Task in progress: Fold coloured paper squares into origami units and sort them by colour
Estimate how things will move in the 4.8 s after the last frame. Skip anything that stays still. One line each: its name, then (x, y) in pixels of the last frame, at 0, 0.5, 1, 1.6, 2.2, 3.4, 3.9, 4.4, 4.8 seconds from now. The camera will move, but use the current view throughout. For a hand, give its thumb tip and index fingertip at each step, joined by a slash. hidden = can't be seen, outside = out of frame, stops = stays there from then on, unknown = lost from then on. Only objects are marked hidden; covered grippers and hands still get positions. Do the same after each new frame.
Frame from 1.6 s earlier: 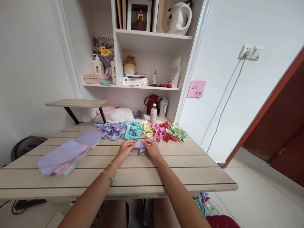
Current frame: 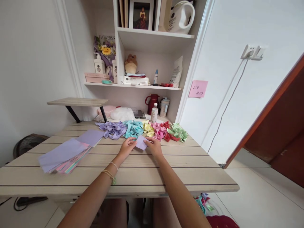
right hand: (144, 141)/(144, 139) (144, 140)/(144, 139) (144, 139)/(142, 138) (139, 147)/(140, 138) (144, 141)/(143, 139) (141, 144)/(140, 144) (143, 143)/(143, 148) (143, 146)/(139, 143) (142, 142)/(140, 141)

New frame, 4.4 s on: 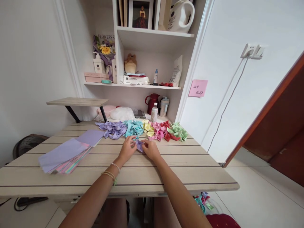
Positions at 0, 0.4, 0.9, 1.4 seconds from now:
left hand: (137, 145)/(138, 138) (139, 143)/(139, 142) (138, 140)/(139, 141) (141, 146)/(142, 143)

